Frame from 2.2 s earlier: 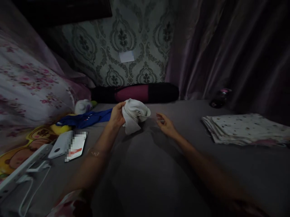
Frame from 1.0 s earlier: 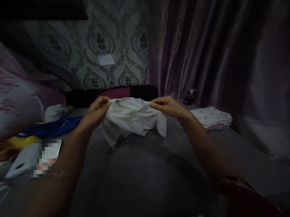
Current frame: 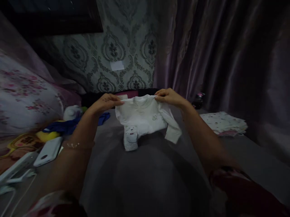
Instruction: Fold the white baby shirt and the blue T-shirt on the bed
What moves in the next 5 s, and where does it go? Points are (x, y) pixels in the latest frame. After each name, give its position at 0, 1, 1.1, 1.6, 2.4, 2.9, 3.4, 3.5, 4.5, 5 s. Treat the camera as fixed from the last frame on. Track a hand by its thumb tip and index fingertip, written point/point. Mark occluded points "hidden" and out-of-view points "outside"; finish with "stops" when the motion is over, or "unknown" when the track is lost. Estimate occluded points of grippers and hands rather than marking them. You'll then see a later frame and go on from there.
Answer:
white baby shirt: (142, 117) (139, 118) (142, 117) (141, 111) (139, 106) (138, 124) (128, 144) (130, 145) (141, 140) (142, 138)
left hand: (126, 103)/(122, 103) (122, 102)/(119, 102) (123, 100)/(122, 101) (122, 95)/(121, 95) (119, 89)/(120, 90) (110, 100)/(111, 98) (79, 107)/(79, 102) (89, 106)/(89, 103) (128, 118)/(128, 119) (131, 117)/(129, 119)
right hand: (153, 99)/(154, 101) (155, 97)/(157, 99) (154, 98)/(153, 99) (159, 95)/(158, 96) (160, 88)/(157, 90) (164, 98)/(162, 96) (163, 103)/(160, 102) (159, 103)/(158, 103) (152, 117)/(153, 118) (150, 116)/(152, 117)

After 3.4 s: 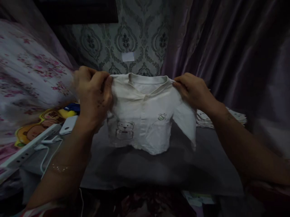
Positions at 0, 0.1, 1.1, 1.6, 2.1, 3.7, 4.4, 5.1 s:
white baby shirt: (143, 115) (143, 118) (147, 126) (147, 125) (147, 123) (145, 122) stops
left hand: (112, 79)/(110, 77) (116, 82)/(114, 81) (136, 106)/(135, 107) (138, 106)/(136, 107) (142, 106)/(140, 104) (168, 115)/(161, 109) (136, 106)/(136, 105) (116, 116)/(114, 118)
right hand: (173, 84)/(171, 85) (170, 86)/(168, 87) (157, 107)/(158, 108) (156, 106)/(157, 108) (162, 107)/(163, 110) (182, 112)/(182, 113) (149, 109)/(152, 107) (142, 107)/(142, 106)

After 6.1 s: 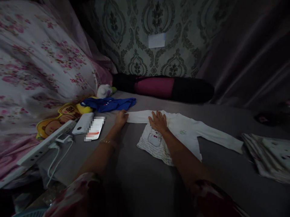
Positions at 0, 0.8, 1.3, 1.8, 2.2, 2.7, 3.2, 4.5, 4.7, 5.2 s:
right hand: (149, 117)/(153, 112) (202, 152)/(200, 160) (194, 156)/(202, 167) (197, 157)/(199, 156) (202, 164)/(200, 156) (177, 159)/(176, 162) (177, 157)/(176, 161) (166, 161)/(166, 146) (163, 180)/(160, 160) (207, 143)/(199, 140)

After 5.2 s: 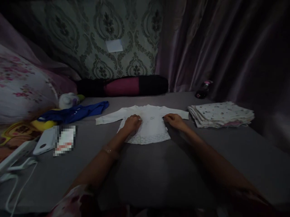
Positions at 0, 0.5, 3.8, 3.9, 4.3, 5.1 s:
left hand: (141, 121)/(140, 121) (157, 116)/(159, 113) (134, 117)/(132, 112) (133, 117)/(131, 112) (133, 116)/(133, 110) (138, 118)/(140, 114)
right hand: (167, 118)/(163, 119) (184, 113)/(183, 113) (146, 102)/(147, 105) unknown

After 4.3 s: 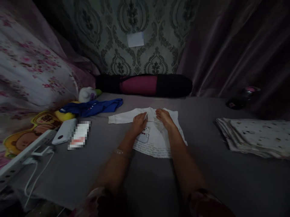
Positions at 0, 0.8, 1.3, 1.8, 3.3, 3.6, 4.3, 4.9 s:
left hand: (147, 120)/(147, 113) (151, 123)/(155, 119) (153, 124)/(155, 118) (154, 124)/(153, 117) (145, 119)/(148, 117) (143, 117)/(145, 117) (140, 118)/(143, 113) (128, 113)/(129, 111)
right hand: (159, 109)/(156, 110) (158, 117)/(162, 113) (168, 117)/(173, 113) (160, 113)/(164, 109) (148, 114)/(149, 110) (145, 114)/(146, 109) (157, 114)/(161, 110) (160, 114)/(164, 110)

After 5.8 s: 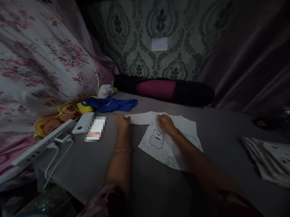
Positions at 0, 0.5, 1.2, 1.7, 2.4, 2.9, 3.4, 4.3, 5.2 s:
left hand: (129, 117)/(125, 118) (129, 104)/(128, 108) (152, 103)/(150, 108) (158, 110)/(160, 112) (154, 123)/(156, 117) (165, 119)/(165, 115) (170, 122)/(167, 117) (167, 121)/(163, 116) (165, 117)/(160, 113)
right hand: (159, 119)/(158, 117) (152, 118)/(153, 114) (174, 116)/(170, 118) (183, 115)/(173, 117) (180, 123)/(181, 123) (176, 122)/(175, 116) (171, 125)/(170, 119) (176, 124)/(175, 119) (183, 121)/(187, 118)

